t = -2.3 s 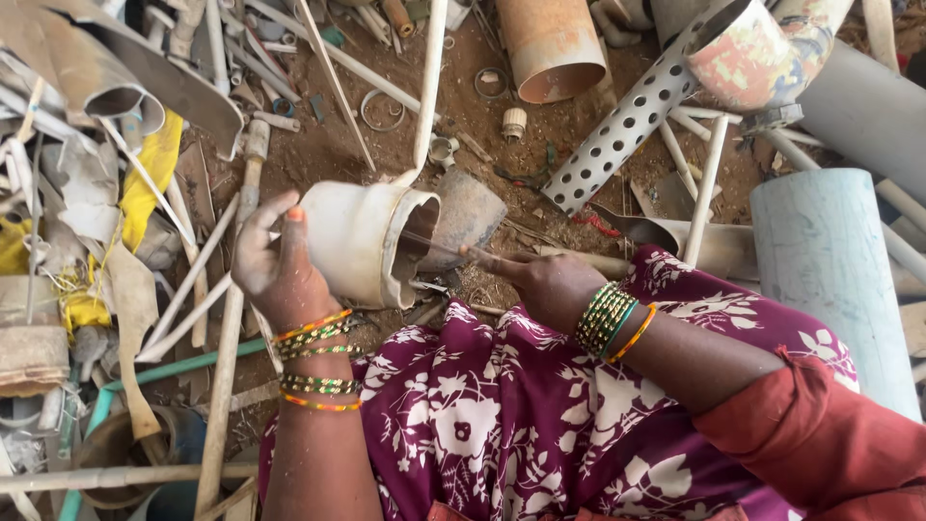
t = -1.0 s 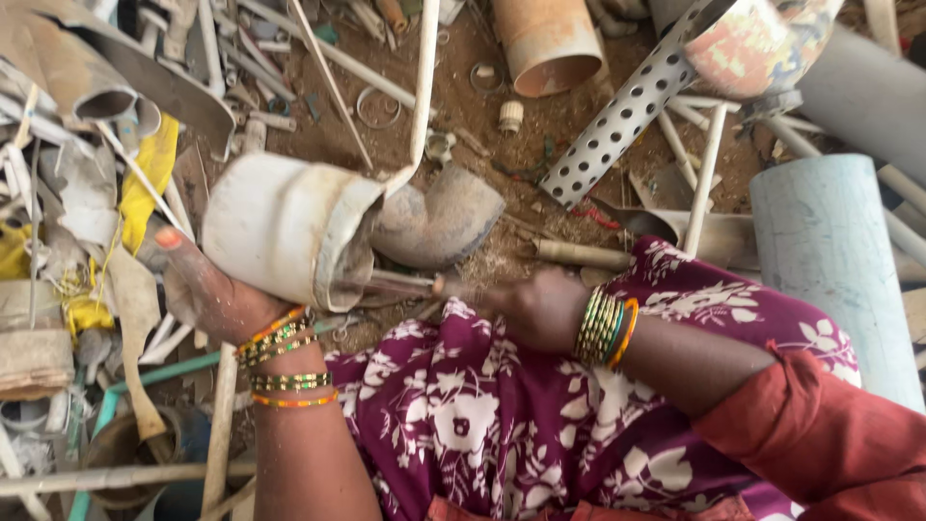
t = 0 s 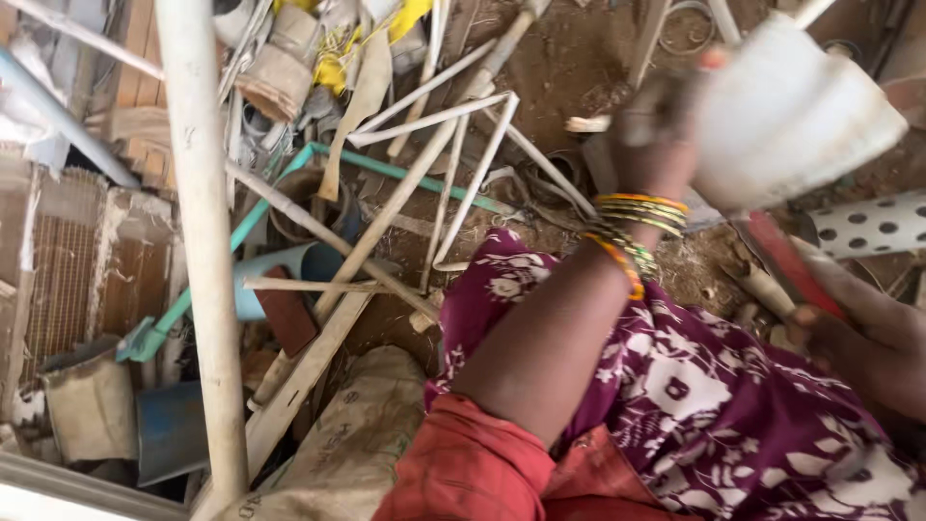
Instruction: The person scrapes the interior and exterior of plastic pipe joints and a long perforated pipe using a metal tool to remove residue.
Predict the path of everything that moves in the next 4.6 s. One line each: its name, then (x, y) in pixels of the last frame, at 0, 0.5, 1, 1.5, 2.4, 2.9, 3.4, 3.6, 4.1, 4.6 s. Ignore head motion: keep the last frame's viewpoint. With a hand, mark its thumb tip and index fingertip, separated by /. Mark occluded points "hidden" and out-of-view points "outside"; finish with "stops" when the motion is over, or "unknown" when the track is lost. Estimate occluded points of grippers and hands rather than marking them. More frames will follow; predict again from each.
white plastic pipe coupling: (793, 119) (782, 149) (763, 90) (618, 73) (626, 74) (637, 82) (636, 81) (627, 75) (609, 65) (610, 65)
red metal scraper blade: (789, 266) (791, 280) (714, 211) (730, 170) (717, 216) (714, 183) (715, 174) (695, 218) (683, 189) (697, 187)
left hand: (701, 68)/(710, 68) (843, 152)/(760, 89) (752, 194)/(664, 61) (557, 84)/(584, 41) (564, 89)/(599, 49) (571, 92)/(601, 56) (571, 97)/(597, 58) (564, 92)/(586, 49) (547, 81)/(574, 34) (547, 82)/(574, 38)
right hand: (776, 298)/(779, 235) (794, 308)/(788, 254) (737, 286)/(733, 234) (788, 263)/(785, 203) (747, 294)/(724, 207) (738, 296)/(727, 192) (746, 274)/(733, 188) (734, 292)/(697, 221) (745, 290)/(709, 208) (759, 281)/(727, 216)

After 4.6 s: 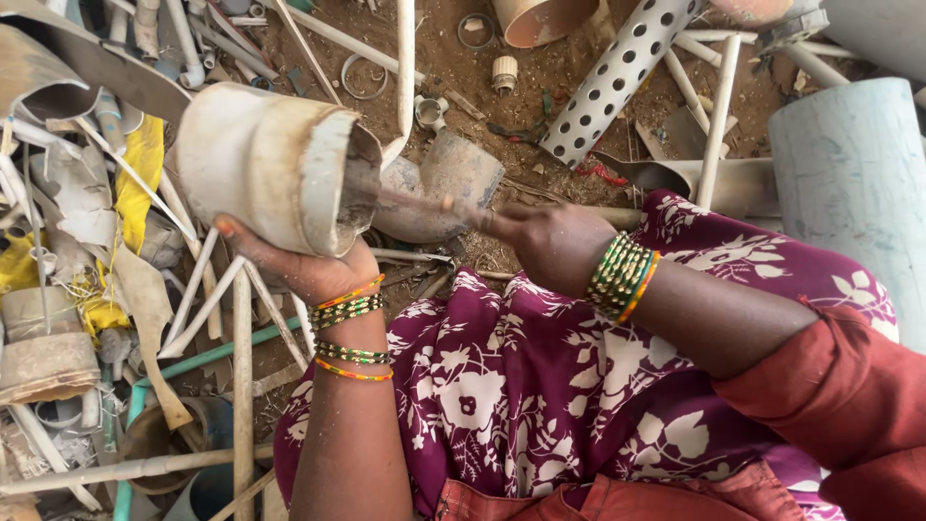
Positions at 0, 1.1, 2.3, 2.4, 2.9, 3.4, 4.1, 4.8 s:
white plastic pipe coupling: (278, 171) (263, 174) (290, 167) (292, 169) (290, 170) (262, 177) (364, 180) (363, 168)
red metal scraper blade: (422, 204) (417, 189) (433, 213) (426, 196) (447, 234) (399, 234) (441, 254) (437, 228)
left hand: (220, 231)/(241, 166) (205, 247)/(225, 173) (229, 238)/(247, 169) (229, 239)/(247, 168) (233, 241)/(249, 176) (238, 252)/(207, 216) (298, 225)/(332, 173) (309, 222)/(350, 172)
right hand: (519, 238)/(463, 207) (518, 231)/(455, 190) (529, 263)/(457, 217) (528, 249)/(450, 200) (525, 258)/(450, 234) (506, 275)/(434, 233) (491, 279)/(456, 258) (518, 264)/(461, 234)

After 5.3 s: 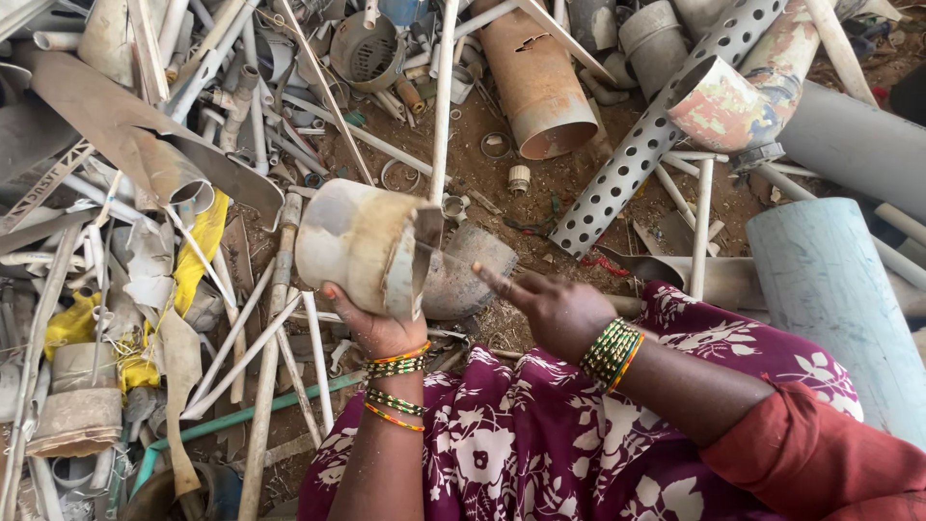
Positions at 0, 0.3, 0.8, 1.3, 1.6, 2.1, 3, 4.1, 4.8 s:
white plastic pipe coupling: (368, 249) (366, 252) (358, 252) (354, 254) (363, 253) (357, 249) (331, 245) (346, 253) (352, 248)
red metal scraper blade: (463, 265) (472, 282) (465, 300) (451, 278) (461, 290) (448, 261) (455, 254) (458, 286) (471, 276)
left hand: (326, 291)/(349, 246) (323, 290)/(341, 248) (311, 290)/(325, 243) (310, 292)/(329, 241) (313, 291)/(330, 243) (307, 292)/(326, 242) (284, 288)/(299, 239) (297, 286)/(310, 243) (318, 277)/(303, 249)
right hand: (542, 305)/(473, 263) (547, 309)/(486, 280) (543, 328)/(493, 302) (536, 331)/(471, 284) (541, 345)/(472, 290) (533, 306)/(466, 259) (527, 295)/(486, 265) (523, 304)/(484, 292) (520, 297)/(487, 279)

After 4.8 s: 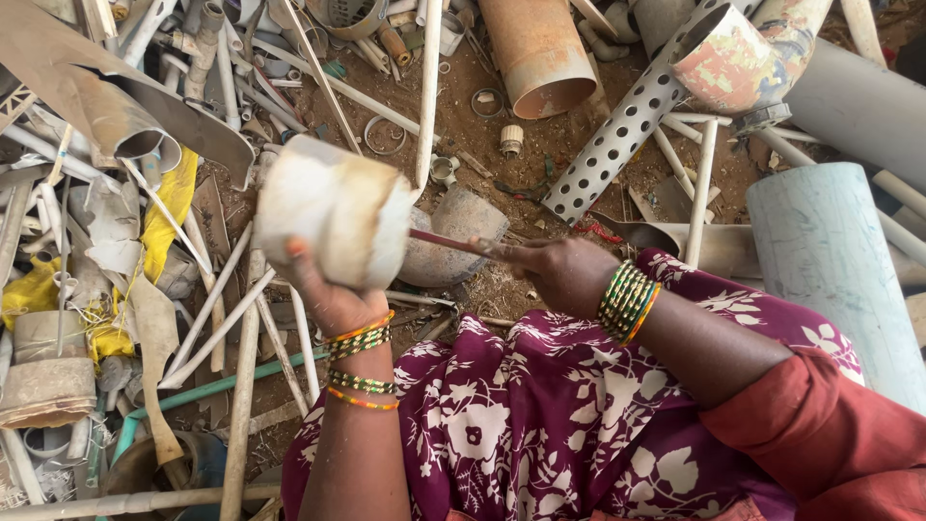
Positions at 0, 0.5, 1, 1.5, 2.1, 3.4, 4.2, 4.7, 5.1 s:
white plastic pipe coupling: (333, 214) (394, 222) (437, 290) (428, 258) (443, 247) (400, 241) (359, 230) (334, 235) (337, 235)
red metal scraper blade: (460, 245) (544, 157) (553, 140) (541, 145) (526, 136) (494, 168) (497, 167) (453, 238) (451, 254)
left hand: (296, 244)/(281, 216) (401, 233)/(376, 250) (443, 273)/(416, 271) (445, 273)/(427, 283) (415, 249)/(403, 254) (326, 257)/(355, 255) (304, 272)/(334, 225) (281, 286)/(298, 235) (292, 283)/(306, 237)
right hand: (511, 266)/(476, 248) (597, 213)/(574, 167) (617, 200)/(585, 144) (600, 200)/(570, 152) (587, 192)/(557, 136) (516, 233)/(519, 166) (534, 227)/(525, 185) (503, 276)/(475, 235) (498, 283)/(464, 254)

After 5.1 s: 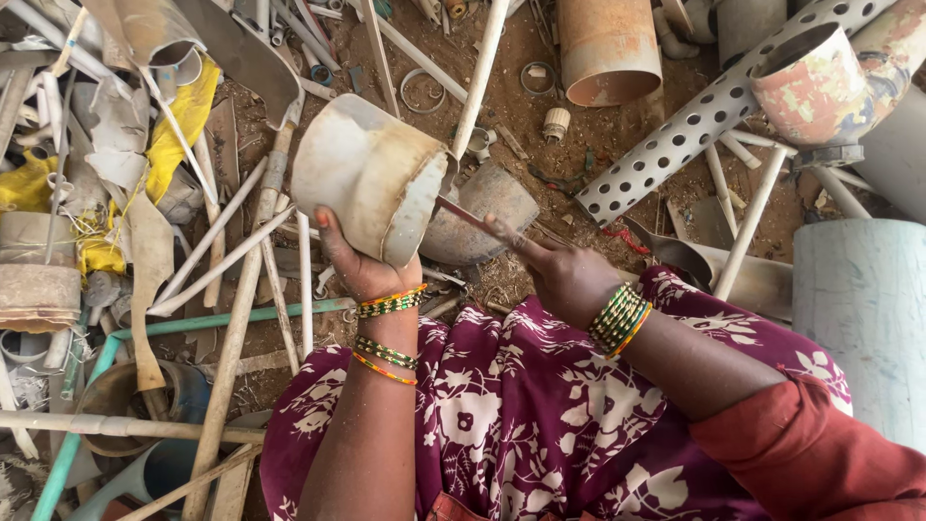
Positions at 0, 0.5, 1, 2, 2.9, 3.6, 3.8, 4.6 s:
white plastic pipe coupling: (372, 179) (408, 182) (386, 186) (361, 197) (471, 184) (417, 165) (407, 169) (417, 161)
red metal scraper blade: (480, 224) (503, 212) (448, 267) (442, 287) (511, 247) (502, 199) (457, 253) (466, 249)
left hand: (321, 217)/(340, 175) (350, 214)/(377, 175) (322, 220)/(353, 173) (292, 231)/(319, 171) (389, 199)/(369, 165) (369, 220)/(401, 159) (363, 216)/(390, 165) (392, 205)/(381, 170)
right hand: (521, 263)/(494, 226) (534, 248)/(510, 206) (518, 299)/(469, 256) (503, 325)/(454, 275) (527, 269)/(494, 227) (566, 257)/(515, 192) (498, 301)/(461, 236) (514, 294)/(480, 247)

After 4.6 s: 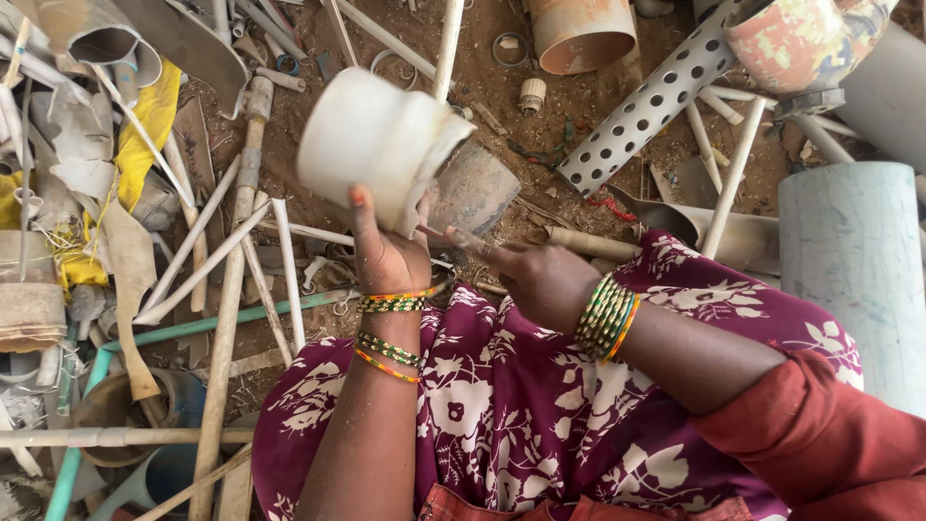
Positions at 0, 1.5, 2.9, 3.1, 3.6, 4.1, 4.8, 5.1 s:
white plastic pipe coupling: (380, 151) (368, 158) (366, 160) (367, 166) (372, 157) (424, 181) (403, 158) (362, 154)
red metal scraper blade: (441, 237) (461, 176) (457, 193) (430, 243) (450, 206) (506, 223) (465, 240) (460, 178)
left hand: (356, 198)/(346, 163) (340, 199)/(344, 163) (334, 205)/(341, 164) (334, 200)/(340, 162) (339, 200)/(344, 160) (335, 199)/(369, 137) (353, 209)/(368, 157) (316, 209)/(323, 146)
right hand: (495, 280)/(455, 234) (530, 216)/(473, 170) (529, 243)/(469, 187) (485, 280)/(426, 231) (529, 257)/(468, 209) (513, 241)/(490, 217) (493, 272)/(460, 240) (535, 230)/(473, 176)

